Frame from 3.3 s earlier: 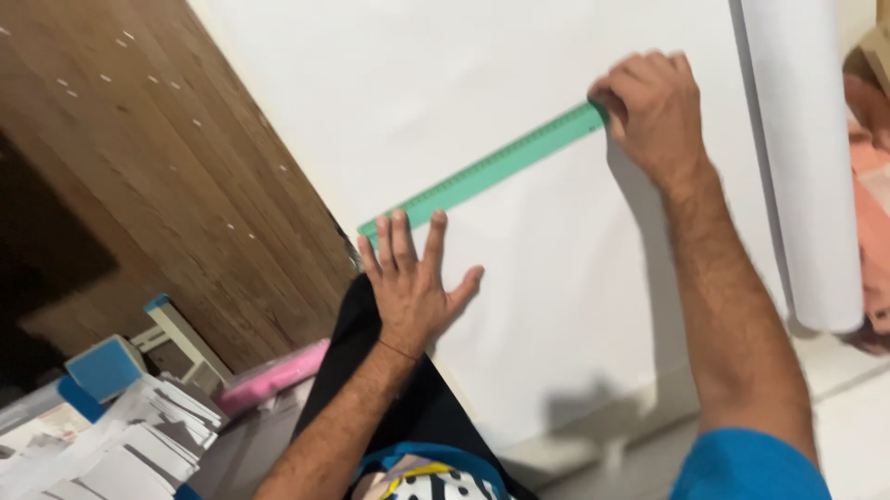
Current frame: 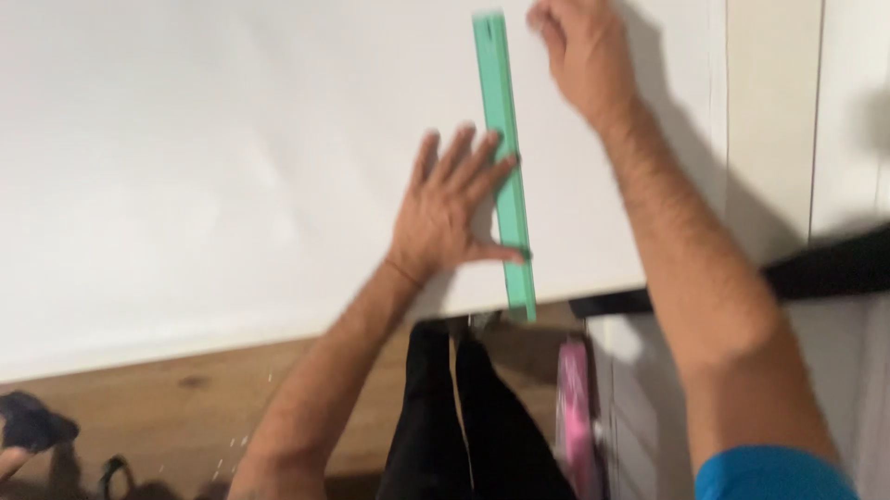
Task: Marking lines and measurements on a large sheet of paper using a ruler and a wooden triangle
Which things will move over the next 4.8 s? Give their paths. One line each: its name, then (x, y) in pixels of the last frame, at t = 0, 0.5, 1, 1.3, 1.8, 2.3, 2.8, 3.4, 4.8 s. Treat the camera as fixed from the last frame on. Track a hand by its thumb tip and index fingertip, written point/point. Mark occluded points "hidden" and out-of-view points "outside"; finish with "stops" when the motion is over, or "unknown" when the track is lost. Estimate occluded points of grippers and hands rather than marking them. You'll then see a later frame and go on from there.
green plastic ruler: (503, 165) (511, 175) (515, 173) (513, 172) (509, 161) (612, 189) (605, 196) (602, 198) (602, 131)
left hand: (527, 260)/(517, 153) (534, 267)/(518, 158) (536, 270)/(522, 159) (534, 269)/(521, 159) (532, 260)/(517, 152) (633, 238)/(610, 133) (626, 243)/(595, 137) (625, 239)/(591, 132) (631, 246)/(612, 136)
right hand: (537, 14)/(540, 24) (527, 14)/(521, 18) (548, 8)/(535, 21) (564, 14)/(548, 16) (742, 168)/(737, 162) (695, 254)/(688, 243) stops

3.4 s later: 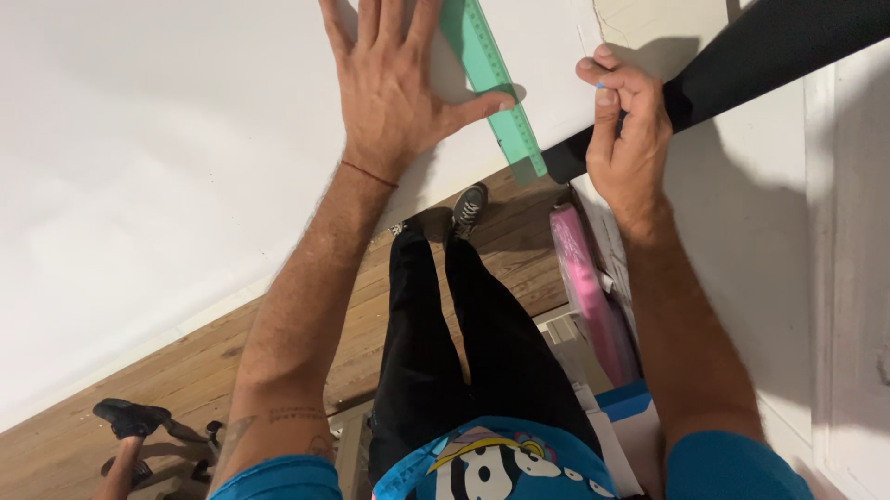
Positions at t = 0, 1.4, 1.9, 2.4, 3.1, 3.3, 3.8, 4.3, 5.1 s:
green plastic ruler: (481, 56) outside outside outside (11, 315) outside outside outside outside
small blue marking chalk: (602, 86) hidden hidden hidden hidden hidden hidden outside outside
left hand: (521, 102)/outside (532, 106)/outside (536, 111)/outside (546, 97)/outside (73, 321)/outside (46, 364)/outside outside outside outside

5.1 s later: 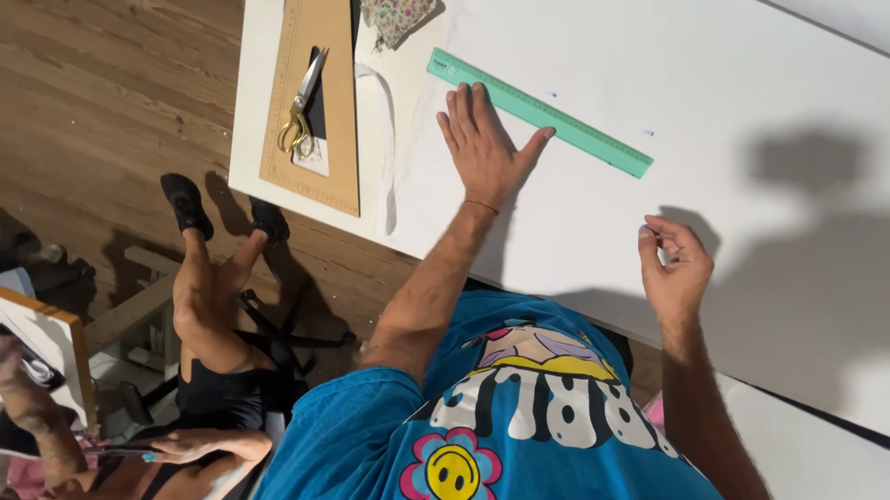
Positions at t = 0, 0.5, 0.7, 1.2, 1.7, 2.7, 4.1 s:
green plastic ruler: (540, 114) (560, 140) (572, 185) (661, 244) (668, 248) (719, 283) (765, 328)
wooden triangle ruler: (320, 62) (320, 62) (320, 62) (320, 62) (320, 62) (259, 128) (578, 165)
gold-handled scissors: (299, 108) (299, 108) (299, 108) (304, 95) (373, 114) (374, 131) (374, 131)
left hand: (551, 131)/(476, 88) (552, 180)/(495, 127) (412, 171)/(363, 155) (310, 119)/(297, 111) (378, 132)/(365, 119) (162, 220)/(184, 216) (464, 118)/(460, 87)
right hand: (648, 231)/(650, 221) (605, 187)/(605, 184) (622, 230)/(620, 228) (710, 290)/(704, 282) (710, 298)/(711, 289) (756, 332)/(761, 320) (687, 243)/(682, 239)

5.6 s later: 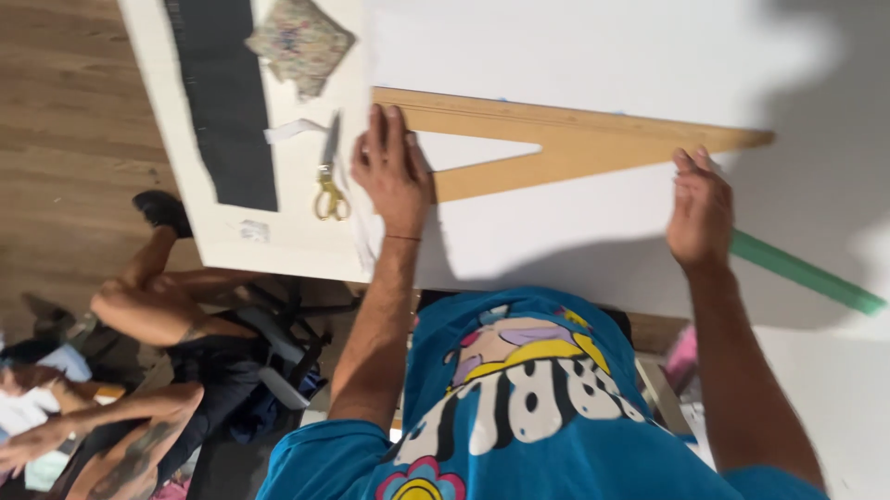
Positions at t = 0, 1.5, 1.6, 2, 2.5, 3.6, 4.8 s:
wooden triangle ruler: (549, 143) (529, 155) (535, 153) (540, 150) (544, 149) (543, 151) (548, 146)
small blue marking chalk: hidden hidden hidden (512, 101) (605, 117) (607, 110) (643, 119)

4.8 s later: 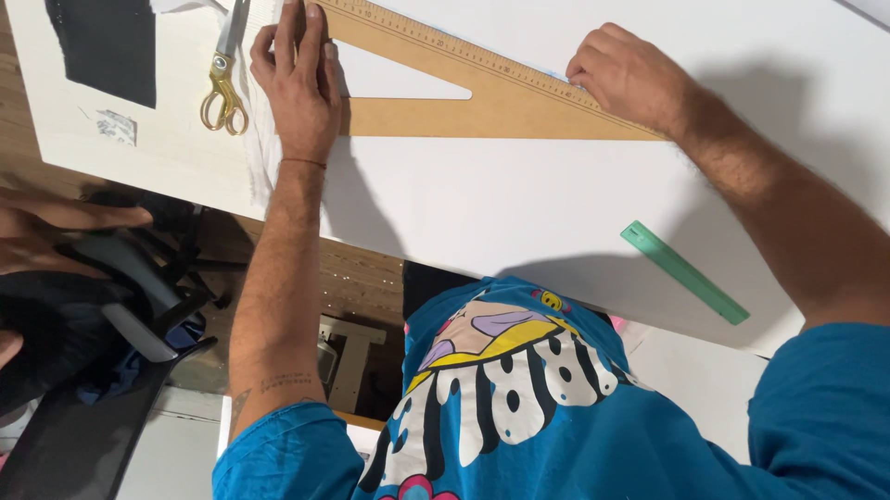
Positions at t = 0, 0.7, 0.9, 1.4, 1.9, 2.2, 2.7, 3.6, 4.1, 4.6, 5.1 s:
wooden triangle ruler: (481, 92) (479, 90) (479, 91) (475, 90) (477, 87) (477, 86) (466, 84) (539, 127) (662, 162) (679, 166) (678, 164)
left hand: (325, 45)/(315, 5) (322, 45)/(315, 5) (322, 43)/(314, 5) (321, 44)/(309, 4) (323, 42)/(308, 0) (324, 42)/outside (328, 43)/outside (392, 89)/(396, 52) (517, 134)/(535, 99) (538, 135)/(554, 104) (540, 136)/(559, 100)
right hand: (577, 72)/(576, 76) (586, 78)/(583, 79) (597, 76)/(586, 82) (590, 71)/(583, 80) (602, 77)/(588, 83) (563, 56)/(545, 61) outside (614, 179)/(609, 185) (717, 210)/(714, 216) (734, 216)/(727, 220) (727, 210)/(729, 217)

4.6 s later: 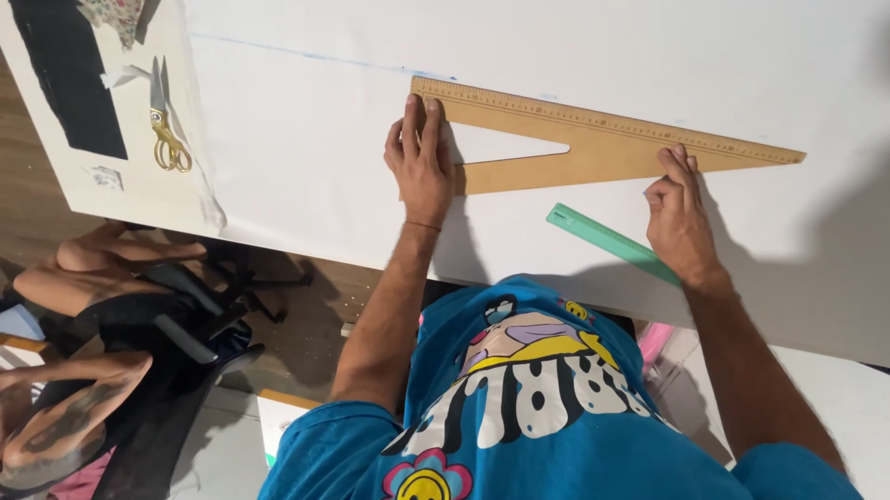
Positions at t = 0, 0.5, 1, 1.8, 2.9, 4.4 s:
right hand: (659, 190)/(654, 195) (653, 185)/(660, 192) (654, 178)/(662, 185) (778, 133)/(775, 133) (555, 115)/(546, 88) (496, 93)/(492, 94)

